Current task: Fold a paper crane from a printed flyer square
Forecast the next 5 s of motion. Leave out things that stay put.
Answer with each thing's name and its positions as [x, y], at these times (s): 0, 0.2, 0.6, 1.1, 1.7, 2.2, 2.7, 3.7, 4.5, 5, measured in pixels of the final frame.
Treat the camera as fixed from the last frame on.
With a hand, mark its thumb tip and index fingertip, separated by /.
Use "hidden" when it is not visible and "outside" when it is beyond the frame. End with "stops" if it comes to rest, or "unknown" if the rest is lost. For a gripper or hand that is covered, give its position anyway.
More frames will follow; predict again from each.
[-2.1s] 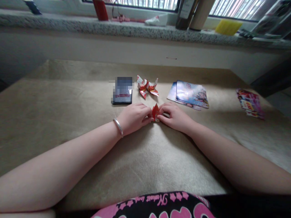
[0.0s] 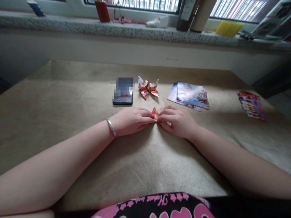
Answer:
red and white flyer paper crane: [156, 114] [155, 114] [155, 114] [153, 121] [154, 119] [155, 119] [154, 120] [156, 120] [152, 120] [153, 117]
left hand: [150, 123]/[157, 122] [151, 123]/[155, 122] [148, 122]/[156, 121] [149, 121]/[153, 123] [153, 121]/[151, 122] [153, 119]/[151, 119] [152, 117]/[151, 118] [153, 120]/[150, 122] [146, 117]/[147, 118] [150, 115]/[151, 118]
right hand: [160, 122]/[157, 123] [160, 122]/[157, 124] [162, 122]/[157, 123] [162, 116]/[159, 119] [157, 123]/[158, 122] [158, 119]/[160, 121] [159, 120]/[158, 117] [159, 121]/[160, 122] [159, 120]/[158, 119] [159, 119]/[157, 119]

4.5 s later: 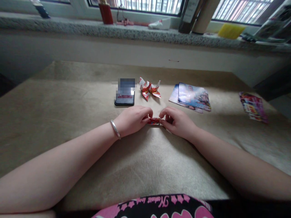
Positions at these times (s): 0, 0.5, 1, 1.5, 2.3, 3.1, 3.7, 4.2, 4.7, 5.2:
left hand: [149, 118]/[149, 119] [153, 117]/[154, 119] [153, 120]/[155, 120] [153, 119]/[155, 119] [155, 123]/[156, 124] [147, 121]/[149, 124] [154, 120]/[152, 119] [158, 120]/[152, 119] [156, 115]/[152, 117] [154, 111]/[149, 115]

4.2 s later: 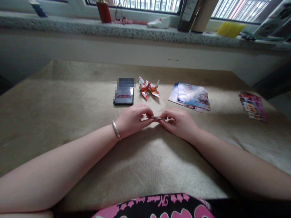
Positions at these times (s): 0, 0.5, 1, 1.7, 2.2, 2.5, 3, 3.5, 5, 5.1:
red and white flyer paper crane: [155, 118] [156, 118] [156, 116] [154, 112] [156, 112] [156, 113] [155, 119] [157, 122] stops
left hand: [156, 120]/[151, 119] [154, 115]/[151, 117] [152, 111]/[147, 115] [154, 116]/[155, 117] [156, 119]/[154, 123] [153, 121]/[153, 124] [155, 119]/[154, 121] [157, 122]/[157, 124] [158, 123]/[155, 125] [158, 124]/[156, 126]
right hand: [159, 121]/[160, 121] [160, 120]/[160, 122] [159, 118]/[160, 120] [157, 118]/[163, 123] [157, 119]/[159, 121] [158, 120]/[164, 123] [157, 125]/[160, 124] [160, 118]/[161, 114] [163, 123]/[161, 121] [163, 123]/[161, 122]

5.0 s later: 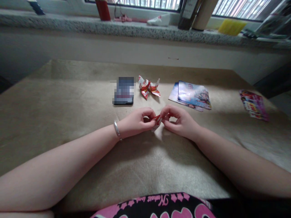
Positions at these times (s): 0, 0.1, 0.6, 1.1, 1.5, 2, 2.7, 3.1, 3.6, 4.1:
red and white flyer paper crane: [157, 121] [157, 122] [157, 122] [156, 123] [155, 122] [154, 119] [154, 118] [153, 117] [153, 114] [155, 114]
left hand: [158, 123]/[155, 125] [159, 124]/[156, 126] [160, 125]/[157, 126] [161, 124]/[155, 127] [161, 122]/[156, 125] [158, 119]/[156, 121] [159, 117]/[157, 119] [159, 116]/[155, 118] [159, 116]/[153, 119] [159, 115]/[156, 117]
right hand: [163, 122]/[161, 120] [164, 123]/[162, 121] [163, 122]/[161, 123] [163, 122]/[162, 123] [162, 121]/[160, 122] [162, 119]/[160, 121] [161, 117]/[161, 119] [160, 117]/[161, 119] [159, 119]/[161, 120] [158, 118]/[161, 118]

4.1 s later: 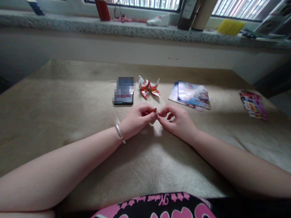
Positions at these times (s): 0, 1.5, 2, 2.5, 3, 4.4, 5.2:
red and white flyer paper crane: [155, 114] [158, 113] [157, 114] [158, 115] [158, 114] [158, 109] [158, 111]
left hand: [160, 115]/[156, 117] [156, 117]/[155, 117] [155, 114]/[157, 112] [155, 114]/[158, 112] [154, 112]/[156, 111] [157, 114]/[159, 111] [156, 114]/[158, 115]
right hand: [158, 118]/[161, 118] [156, 121]/[161, 119] [160, 112]/[158, 113] [160, 114]/[160, 113] [160, 112]/[161, 115] [161, 110]/[160, 113] [158, 115]/[159, 113]

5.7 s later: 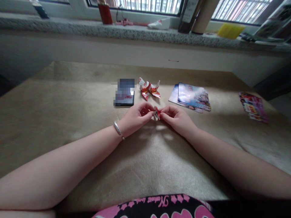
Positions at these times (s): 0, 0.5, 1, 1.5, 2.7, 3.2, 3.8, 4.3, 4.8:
red and white flyer paper crane: [156, 114] [158, 112] [157, 115] [158, 117] [158, 113] [159, 113] [160, 111] [159, 109] [159, 104]
left hand: [156, 114]/[155, 112] [152, 110]/[147, 111] [153, 113]/[149, 114] [158, 116]/[155, 120] [157, 113]/[153, 117] [155, 113]/[153, 115] [156, 110]/[152, 114] [154, 108]/[152, 112] [151, 104]/[150, 107]
right hand: [158, 114]/[160, 115] [163, 110]/[168, 112] [157, 115]/[159, 117] [157, 117]/[159, 120] [160, 114]/[163, 115] [163, 112]/[166, 116] [165, 110]/[168, 112] [163, 107]/[162, 108] [166, 101]/[164, 106]

